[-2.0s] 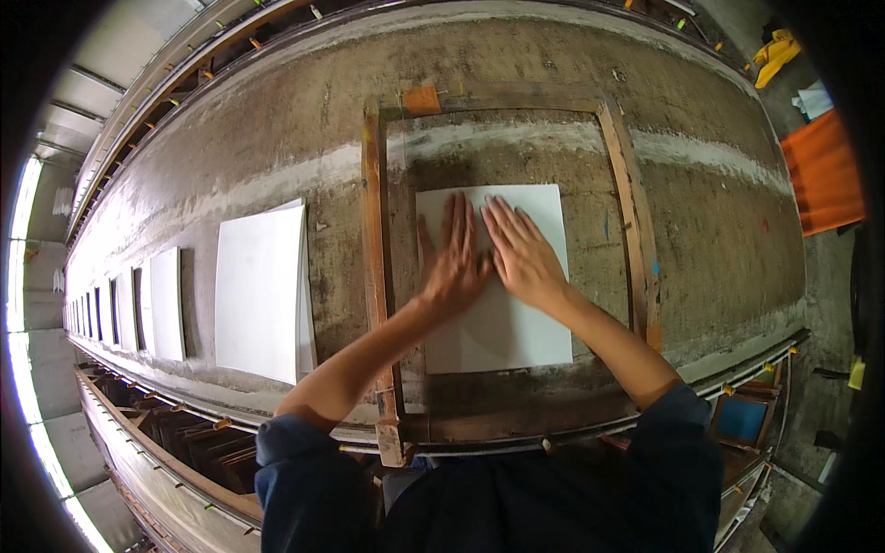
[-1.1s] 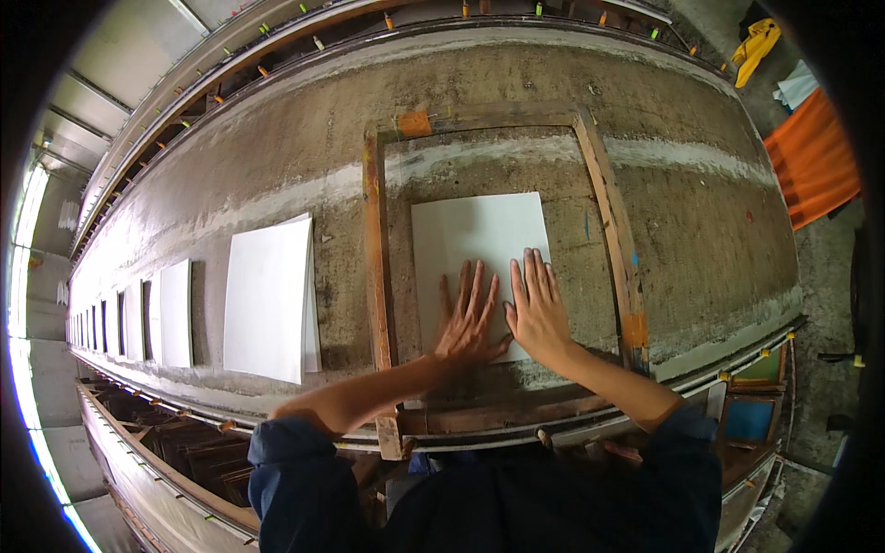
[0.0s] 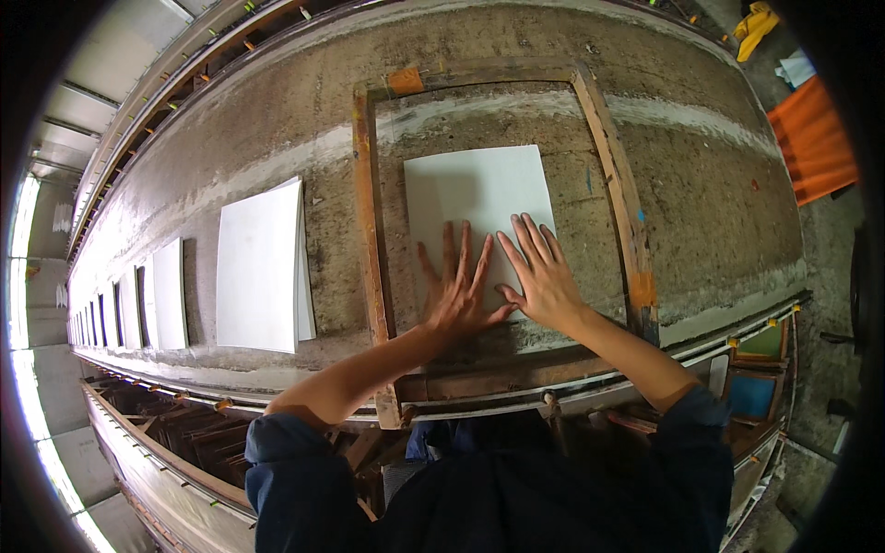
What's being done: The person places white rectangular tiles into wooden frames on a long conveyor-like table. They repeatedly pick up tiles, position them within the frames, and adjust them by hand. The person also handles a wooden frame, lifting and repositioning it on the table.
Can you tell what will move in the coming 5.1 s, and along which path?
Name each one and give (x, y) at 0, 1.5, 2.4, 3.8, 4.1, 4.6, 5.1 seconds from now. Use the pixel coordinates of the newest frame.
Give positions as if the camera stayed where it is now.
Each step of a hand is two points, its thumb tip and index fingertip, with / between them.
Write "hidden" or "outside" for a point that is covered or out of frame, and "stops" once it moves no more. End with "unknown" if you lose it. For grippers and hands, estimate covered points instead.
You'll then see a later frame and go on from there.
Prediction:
rectangular wooden frame: (503, 228) (642, 191) (654, 205) (692, 218) stops
left hand: (511, 309)/(489, 236) (564, 212)/(556, 154) (587, 231)/(553, 182) (618, 255)/(601, 208) (625, 284)/(610, 247) (356, 401)/(338, 382) (237, 328)/(214, 328)
right hand: (503, 284)/(505, 232) (715, 218)/(722, 185) (723, 233)/(735, 208) (740, 250)/(747, 232) (743, 246)/(751, 226) (519, 315)/(495, 307) (312, 316)/(308, 270)

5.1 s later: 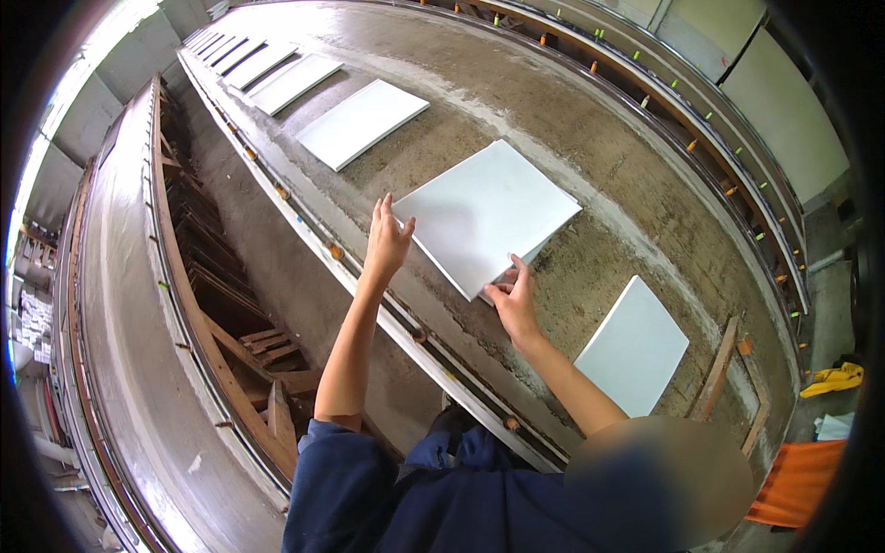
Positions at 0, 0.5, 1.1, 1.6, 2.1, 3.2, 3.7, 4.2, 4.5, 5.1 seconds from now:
white rectangular tile: (487, 217) (500, 215) (687, 352) (710, 452) (705, 449) stops
left hand: (412, 219)/(389, 193) (424, 195)/(419, 193) (633, 367)/(635, 324) (687, 449)/(702, 416) (685, 426)/(691, 412) (680, 432)/(683, 424) stops
right hand: (486, 287)/(513, 256) (519, 272)/(555, 260) (705, 392)/(718, 380) (716, 471)/(728, 460) (708, 466)/(718, 456) (705, 463)/(718, 453) (704, 461)/(718, 453) (701, 462)/(716, 453) stops

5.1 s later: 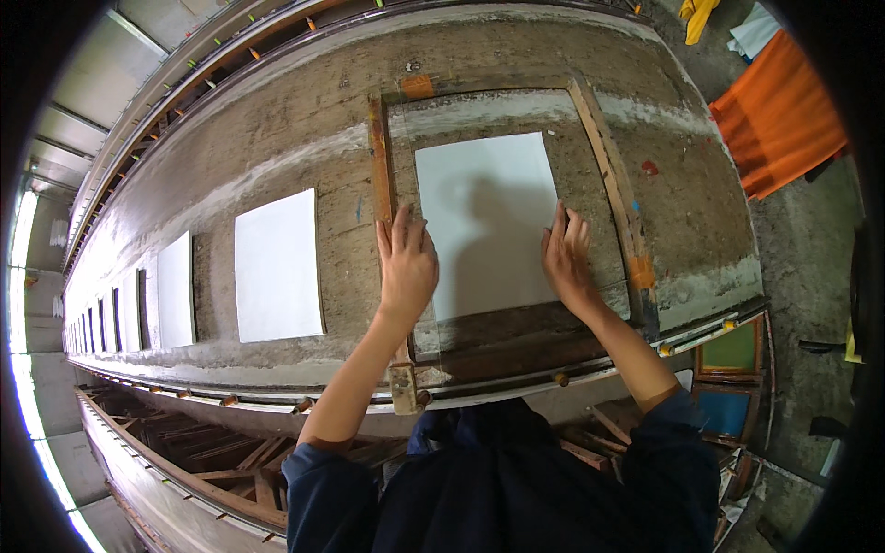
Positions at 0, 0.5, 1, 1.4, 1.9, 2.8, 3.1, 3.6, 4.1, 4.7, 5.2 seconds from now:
rectangular wooden frame: (506, 228) (506, 228) (506, 228) (506, 228) (506, 228) (506, 228) (506, 228) (506, 228) (509, 222) (628, 190) (647, 205)
left hand: (437, 254)/(423, 237) (480, 254)/(435, 207) (488, 188)/(471, 141) (476, 181)/(429, 150) (514, 295)/(488, 229) (488, 182)/(443, 141) (503, 253)/(476, 194) (508, 294)/(495, 232) (408, 267)/(377, 219) (539, 219)/(532, 152) (557, 236)/(545, 189)
right hand: (547, 234)/(562, 203) (528, 224)/(544, 183) (495, 177)/(488, 143) (510, 166)/(527, 138) (515, 262)/(529, 218) (513, 174)/(532, 141) (516, 224)/(530, 185) (518, 273)/(525, 227) (615, 239)/(639, 199) (685, 213)/(698, 182) (705, 230)/(718, 199)

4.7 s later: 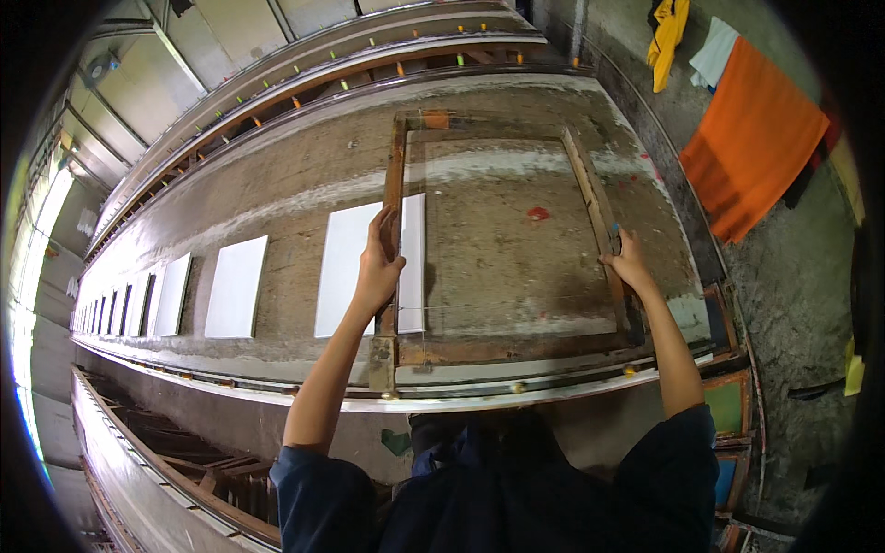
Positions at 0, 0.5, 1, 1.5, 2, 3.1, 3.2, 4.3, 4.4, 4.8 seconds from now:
rectangular wooden frame: (506, 235) (541, 251) (560, 240) (579, 257) (580, 256) (586, 235) stops
left hand: (397, 261)/(385, 206) (442, 282)/(425, 240) (476, 279)/(462, 239) (493, 293)/(486, 253) (487, 303)/(482, 256) (360, 482)/(356, 473) (359, 483)/(353, 474) (330, 398)/(325, 388) (315, 398)/(315, 393) (186, 399)/(184, 403)
right hand: (597, 257)/(617, 223) (630, 274)/(647, 240) (647, 268)/(659, 238) (667, 281)/(677, 252) (664, 283)/(672, 255) (450, 451)/(438, 457) (449, 447)/(439, 453) (468, 397)/(472, 396) (482, 409)/(486, 410) (459, 395)/(485, 389)

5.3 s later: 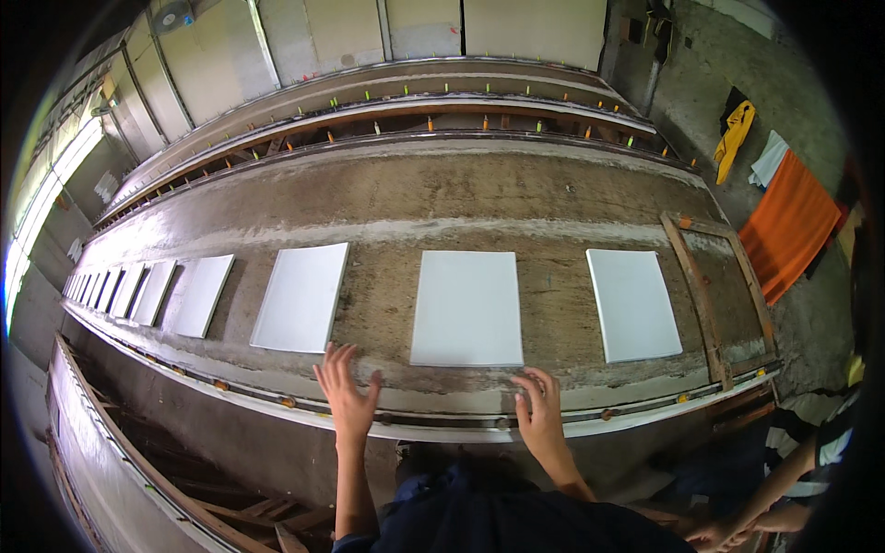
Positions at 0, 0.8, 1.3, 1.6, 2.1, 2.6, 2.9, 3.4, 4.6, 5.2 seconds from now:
left hand: (373, 374)/(354, 349) (356, 435)/(340, 422) (347, 500)/(330, 496) (366, 488)/(349, 483) (411, 449)/(388, 443) (417, 498)/(394, 495) (409, 533)/(388, 533) (320, 456)/(297, 446) (295, 350)/(274, 337) (344, 358)/(323, 337)
right hand: (518, 397)/(517, 381) (388, 436)/(368, 401) (384, 423)/(363, 422) (388, 411)/(363, 415) (403, 433)/(381, 408) (428, 450)/(410, 451) (429, 468)/(416, 472) (362, 402)/(346, 397) (340, 346)/(345, 313) (390, 366)/(388, 341)

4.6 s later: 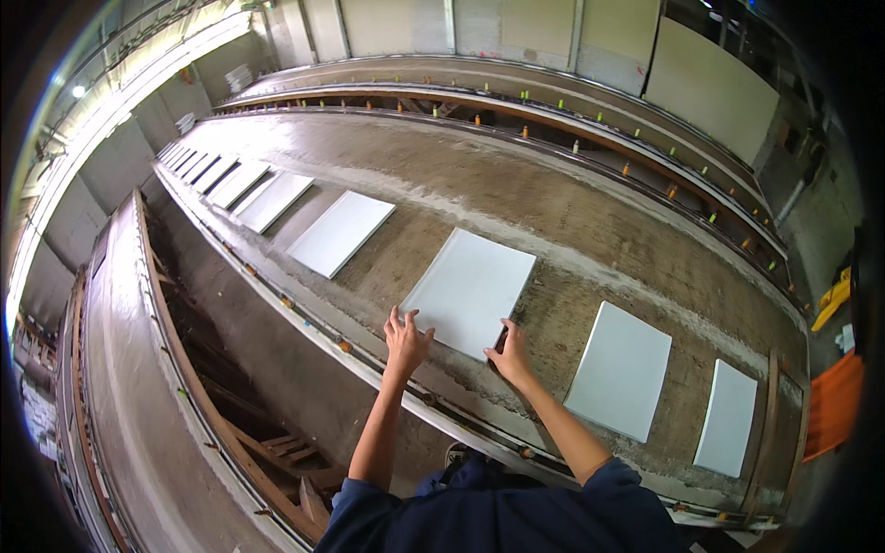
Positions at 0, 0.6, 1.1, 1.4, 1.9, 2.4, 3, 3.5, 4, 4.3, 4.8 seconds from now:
rectangular wooden frame: (784, 440) (784, 440) (784, 440) (784, 440) (784, 440) (784, 440) (784, 440) (784, 440) (798, 453) (780, 435) (776, 425)
left hand: (431, 333)/(414, 310) (497, 370)/(485, 341) (491, 422)/(490, 403) (462, 443)/(450, 423) (538, 450)/(528, 420) (690, 441)/(700, 416) (739, 467)/(745, 447) (748, 453)/(738, 428) (742, 454)/(741, 430) (737, 450)/(735, 427) (757, 476)/(761, 457)
right hand: (482, 350)/(501, 320) (535, 395)/(543, 370) (533, 434)/(533, 413) (528, 433)/(523, 423) (579, 440)/(581, 418) (719, 446)/(724, 433) (761, 494)/(765, 488) (779, 473)/(797, 458) (782, 467)/(793, 454) (784, 449)/(792, 432) (797, 434)/(799, 416)

